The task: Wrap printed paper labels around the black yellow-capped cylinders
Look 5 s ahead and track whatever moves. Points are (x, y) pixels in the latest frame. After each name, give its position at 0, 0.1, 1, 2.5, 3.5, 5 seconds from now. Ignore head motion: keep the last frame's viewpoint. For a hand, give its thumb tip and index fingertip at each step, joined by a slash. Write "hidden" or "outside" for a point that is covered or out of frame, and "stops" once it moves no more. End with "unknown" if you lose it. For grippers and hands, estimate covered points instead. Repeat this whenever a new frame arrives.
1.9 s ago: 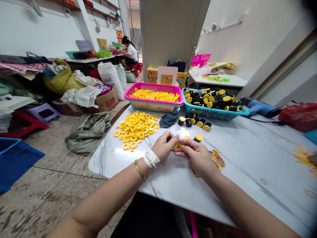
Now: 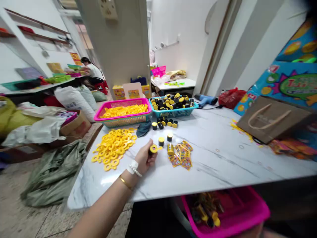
black yellow-capped cylinder: (153, 151) (159, 154) (158, 155) (162, 160) stops
printed yellow label: hidden hidden hidden hidden (174, 163) (168, 209)
left hand: (153, 139)/(154, 150) (160, 140)/(160, 153) (156, 142)/(160, 152) (156, 138)/(151, 146) (149, 156)/(149, 167) (161, 213)/(162, 211)

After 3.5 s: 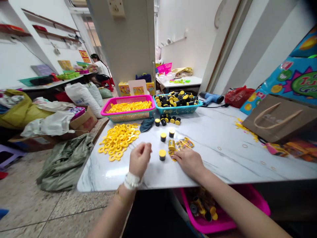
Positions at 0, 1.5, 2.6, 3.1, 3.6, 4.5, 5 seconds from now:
black yellow-capped cylinder: (162, 155) (162, 155) (162, 155) (162, 155) (162, 155) (161, 154) (171, 171)
labelled yellow-capped cylinder: (171, 145) (171, 145) (211, 166) (214, 209) hidden hidden hidden
printed yellow label: (174, 157) (166, 196) (157, 206) (174, 217) (170, 222) (153, 180) (159, 177)
pink basket of labelled cylinders: (223, 208) (223, 208) (223, 208) (223, 208) (228, 215) (222, 217) (222, 217)
left hand: (151, 148)/(150, 158) (160, 198)/(160, 198) (157, 203)/(157, 205) (175, 213)/(173, 218) (170, 216)/(167, 221) (151, 182)/(151, 182) (155, 176)/(157, 176)
right hand: (174, 155)/(175, 157) (172, 199)/(174, 212) (205, 174)/(206, 163) (217, 226)/(211, 220) outside (159, 159)/(155, 155) (170, 177)/(169, 165)

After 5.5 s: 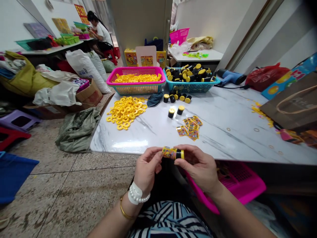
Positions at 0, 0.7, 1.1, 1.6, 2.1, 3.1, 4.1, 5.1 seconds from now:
black yellow-capped cylinder: (176, 154) (174, 168) (177, 173) (184, 181) (184, 181) (189, 182) hidden hidden
printed yellow label: (169, 153) (171, 168) (175, 172) (183, 180) (181, 177) (186, 177) hidden hidden
printed yellow label: hidden hidden hidden hidden hidden hidden (193, 134) (162, 185)
left hand: (164, 152)/(162, 149) (178, 172)/(179, 164) (180, 170)/(181, 167) (182, 169)/(181, 173) (183, 172)/(184, 176) (191, 175)/(186, 193) (177, 158)/(178, 162) (160, 180)/(159, 184)
right hand: (175, 161)/(177, 148) (183, 176)/(180, 167) (184, 182)/(183, 173) (187, 185)/(184, 174) (187, 186)/(185, 180) (196, 188)/(191, 182) (198, 133)/(196, 133) (164, 177)/(164, 184)

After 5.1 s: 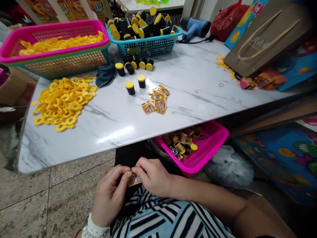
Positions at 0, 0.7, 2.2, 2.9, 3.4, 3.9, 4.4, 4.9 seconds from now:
labelled yellow-capped cylinder: hidden hidden hidden hidden (171, 160) (170, 167) (171, 169) hidden
printed yellow label: (135, 177) (132, 162) (130, 151) (139, 163) (162, 174) (158, 182) (159, 182) (147, 169)
left hand: (130, 174)/(132, 177) (132, 168)/(127, 167) (121, 154)/(126, 156) (136, 158)/(137, 161) (171, 165)/(169, 152) (166, 166)/(168, 160) (163, 164)/(168, 162) (149, 170)/(141, 169)
right hand: (134, 169)/(137, 175) (136, 162)/(140, 171) (177, 84)/(177, 87) (170, 138)/(166, 131) (171, 163)/(167, 158) (168, 161)/(162, 166) (166, 157)/(158, 163) (186, 139)/(187, 135)

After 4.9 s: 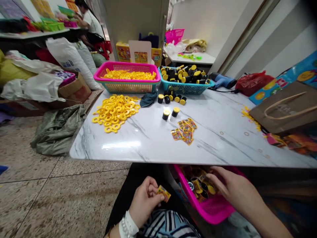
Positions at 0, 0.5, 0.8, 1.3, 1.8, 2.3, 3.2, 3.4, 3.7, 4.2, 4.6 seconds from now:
black yellow-capped cylinder: (166, 114) (164, 115) (167, 116) (166, 124) (166, 128) (160, 159) (169, 195) (173, 196) (179, 198) (177, 197) (176, 195)
printed yellow label: (164, 193) (155, 163) (144, 128) (156, 128) (157, 130) (155, 159) (166, 194) (170, 196) (177, 196) (174, 190) (174, 191)
left hand: (167, 196)/(158, 191) (153, 162)/(154, 167) (142, 128)/(144, 128) (153, 124)/(155, 126) (156, 125)/(157, 128) (164, 167)/(163, 154) (172, 195)/(173, 189) (177, 202)/(179, 193) (178, 187)/(177, 190) (180, 198)/(179, 200) (175, 190)/(175, 210)
right hand: (209, 176)/(208, 172) (166, 117)/(162, 112) (168, 116)/(166, 114) (167, 126)/(169, 119) (165, 134)/(169, 125) (167, 163)/(163, 152) (176, 202)/(173, 193) (174, 203)/(175, 193) (181, 206)/(180, 192) (184, 203)/(182, 201) (183, 202)/(180, 201)

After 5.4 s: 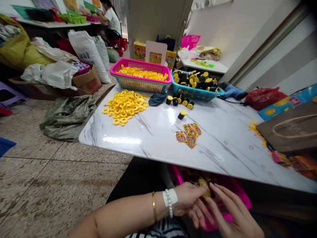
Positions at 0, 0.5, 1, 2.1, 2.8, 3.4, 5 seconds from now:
black yellow-capped cylinder: (182, 115) (181, 112) (213, 141) (216, 140) stops
printed yellow label: (180, 137) (180, 137) (182, 135) (176, 147) (179, 150) (175, 151) (172, 149)
left hand: (206, 183)/(211, 211) (180, 181)/(180, 187) (182, 135)/(180, 132) (176, 143)/(173, 140) (174, 148)/(174, 149) (174, 152)/(171, 151) (171, 147)/(167, 151)
right hand: (214, 205)/(211, 191) (180, 114)/(178, 109) (210, 141)/(213, 131) (178, 144)/(179, 138) (184, 148)/(180, 157) (180, 151)/(178, 160) (215, 140)/(215, 134)

